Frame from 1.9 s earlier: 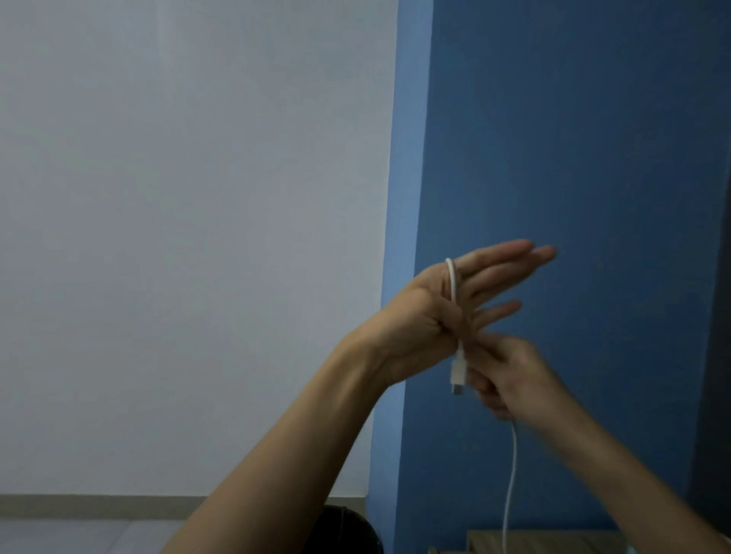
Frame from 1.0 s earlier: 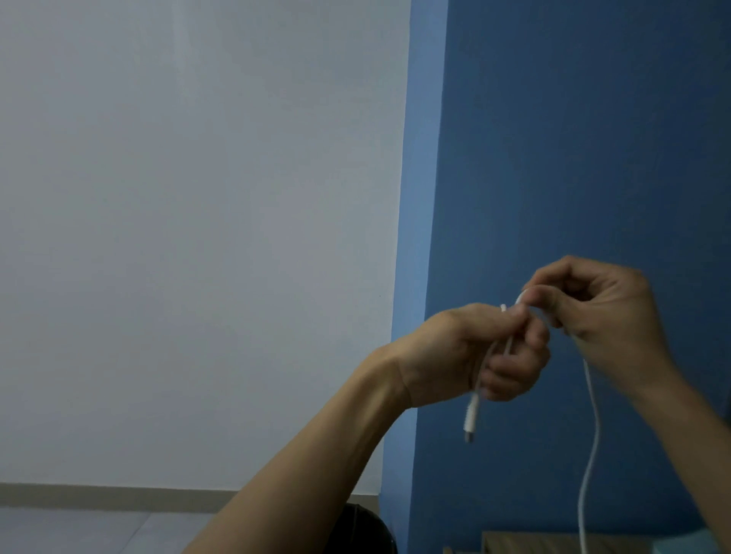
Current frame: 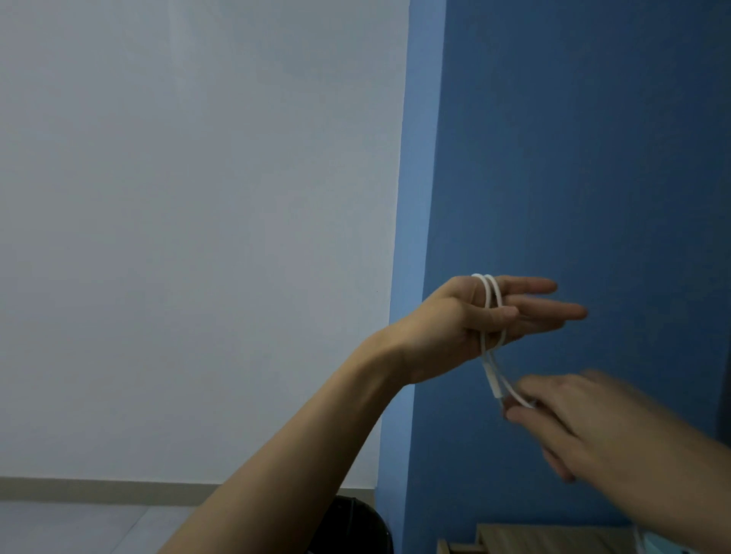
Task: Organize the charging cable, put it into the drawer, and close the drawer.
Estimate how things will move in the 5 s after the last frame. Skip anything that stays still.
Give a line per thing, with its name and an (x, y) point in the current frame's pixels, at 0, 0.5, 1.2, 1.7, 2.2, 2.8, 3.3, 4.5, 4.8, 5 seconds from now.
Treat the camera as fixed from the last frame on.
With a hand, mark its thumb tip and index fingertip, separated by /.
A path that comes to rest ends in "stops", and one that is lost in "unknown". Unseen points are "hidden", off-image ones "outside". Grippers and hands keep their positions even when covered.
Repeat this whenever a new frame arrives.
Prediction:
white charging cable: (491, 320) (524, 349) (496, 319) (494, 357) (502, 338) (458, 326) (491, 342) (506, 340) (511, 341) (518, 369)
left hand: (508, 311)/(549, 287) (547, 347)/(584, 386) (515, 325)/(554, 289) (509, 372)/(550, 365) (524, 358)/(578, 349) (480, 337)/(509, 334) (519, 355)/(530, 366) (529, 360)/(547, 371) (538, 364)/(559, 382) (536, 320)/(561, 399)
right hand: (493, 397)/(518, 425) (541, 372)/(556, 347) (501, 366)/(499, 392) (525, 397)/(547, 400) (500, 296)/(488, 312) (488, 366)/(486, 380) (495, 308)/(519, 312) (531, 305)/(518, 310) (538, 326)/(486, 306) (544, 351)/(510, 348)

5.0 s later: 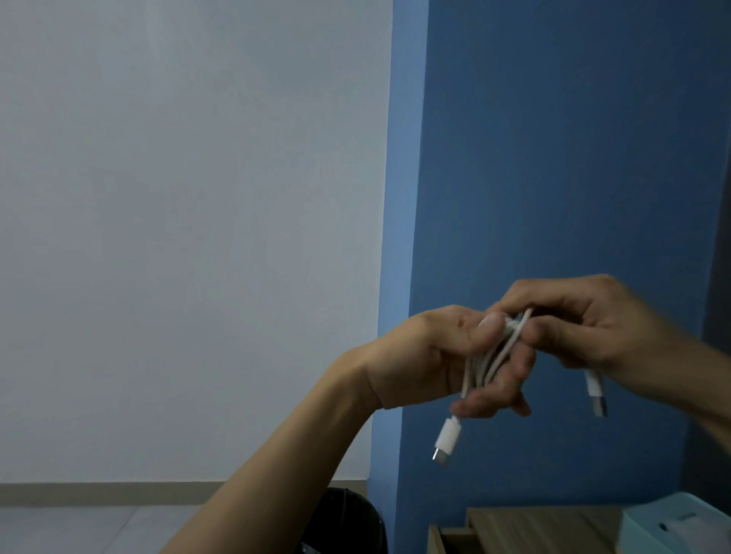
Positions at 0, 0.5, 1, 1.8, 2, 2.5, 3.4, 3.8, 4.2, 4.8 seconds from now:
white charging cable: (496, 348) (486, 315) (494, 331) (495, 326) (475, 336) (495, 343) (487, 350) (484, 342) (498, 337) (511, 335)
left hand: (513, 302)/(536, 375) (474, 280)/(491, 350) (480, 275)/(483, 293) (500, 339)/(485, 309) (471, 324)/(466, 325) (458, 353)/(477, 337) (478, 304)/(488, 324) (466, 303)/(486, 309) (484, 301)/(489, 311) (490, 306)/(504, 313)
right hand: (519, 330)/(488, 330) (484, 298)/(484, 324) (499, 293)/(489, 310) (516, 292)/(515, 335) (495, 310)/(494, 353) (513, 310)/(511, 352) (514, 326)/(501, 352) (510, 341)/(510, 352) (491, 340)/(520, 335) (477, 332)/(473, 303)

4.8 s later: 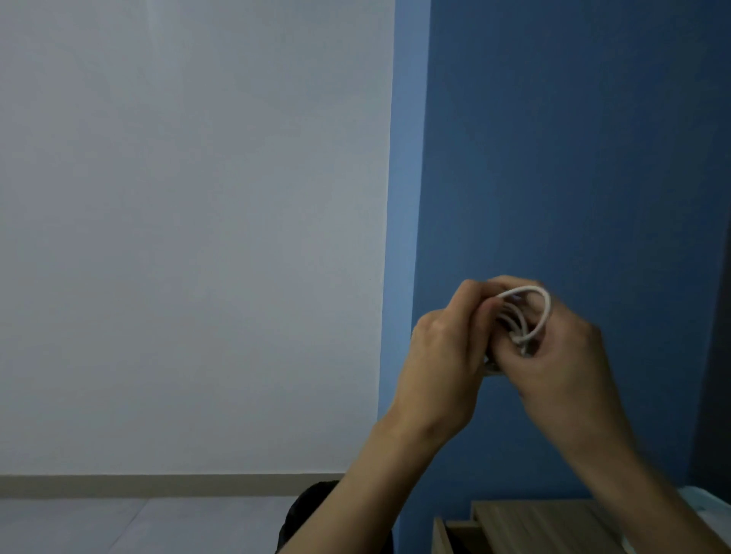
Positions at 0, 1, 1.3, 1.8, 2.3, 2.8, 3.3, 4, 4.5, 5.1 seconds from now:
white charging cable: (514, 326) (491, 326) (448, 330) (467, 332) (457, 339) (469, 334) (488, 371) outside outside outside
wooden nightstand drawer: (459, 537) (459, 537) (459, 537) (459, 537) (459, 537) (459, 537) (459, 537) (459, 537) outside outside
left hand: (493, 297)/(507, 304) (449, 276)/(476, 294) (426, 290)/(446, 304) (439, 286)/(463, 300) (440, 293)/(464, 307) (432, 306)/(466, 320) (471, 364)/(489, 366) outside outside outside
right hand: (480, 322)/(475, 293) (525, 363)/(486, 341) (493, 376)/(468, 355) (441, 380)/(447, 356) (495, 367)/(445, 353) (510, 344)/(468, 350) (533, 373)/(486, 367) outside outside outside

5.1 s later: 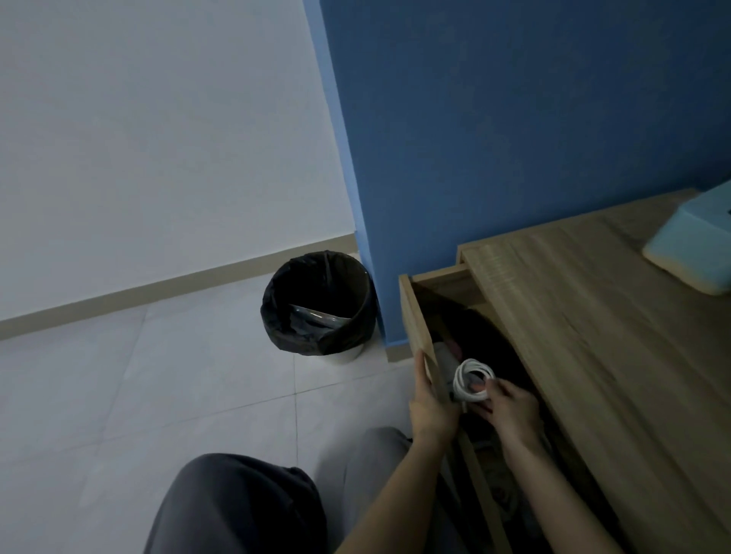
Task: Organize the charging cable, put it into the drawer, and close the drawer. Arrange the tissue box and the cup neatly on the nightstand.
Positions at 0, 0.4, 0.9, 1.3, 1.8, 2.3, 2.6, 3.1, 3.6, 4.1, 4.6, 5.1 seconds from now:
white charging cable: (473, 380) (450, 388) (463, 382) (463, 382) hidden hidden hidden hidden hidden hidden hidden hidden
wooden nightstand drawer: (480, 417) (456, 415) (459, 414) (509, 404) (554, 369) hidden hidden hidden hidden hidden hidden hidden
light blue tissue box: (697, 242) (697, 242) (697, 242) (697, 242) (697, 242) (697, 242) (697, 242) (712, 234) outside (715, 233) outside outside
left hand: (468, 398)/(419, 348) (450, 394)/(406, 353) (438, 386)/(407, 355) (469, 360)/(446, 346) (502, 342)/(499, 344) (536, 316)/(503, 296) (676, 286)/(690, 234) (703, 247)/outside (715, 261)/outside outside outside outside
right hand: (489, 382)/(476, 378) (458, 384)/(457, 385) (495, 379)/(485, 352) (566, 367)/(561, 359) (575, 362)/(553, 357) (704, 373)/outside (730, 330)/outside outside outside outside outside outside

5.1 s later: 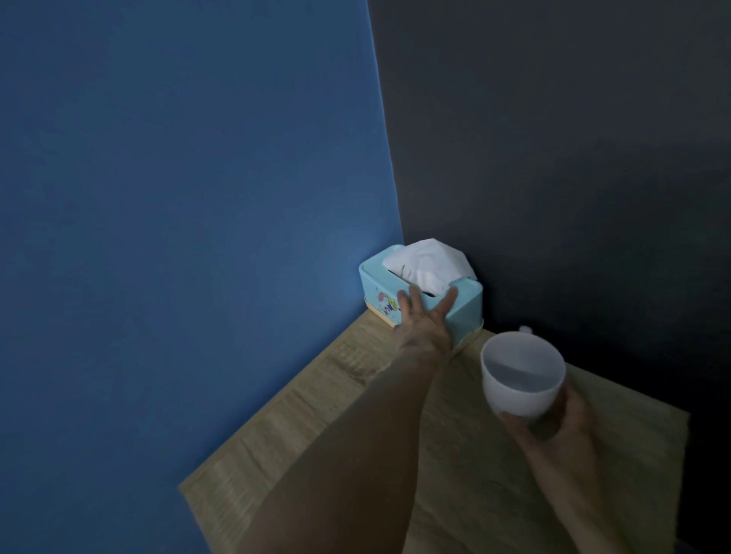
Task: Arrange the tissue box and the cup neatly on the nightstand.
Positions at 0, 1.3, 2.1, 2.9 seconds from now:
white mug with yellow logo: (522, 375) (523, 321) stops
left hand: (443, 333)/(452, 285) (462, 308)/(465, 270) (435, 445)/(414, 393) outside
right hand: (492, 416)/(556, 373) (506, 351)/(556, 323) (516, 427)/(563, 372) outside

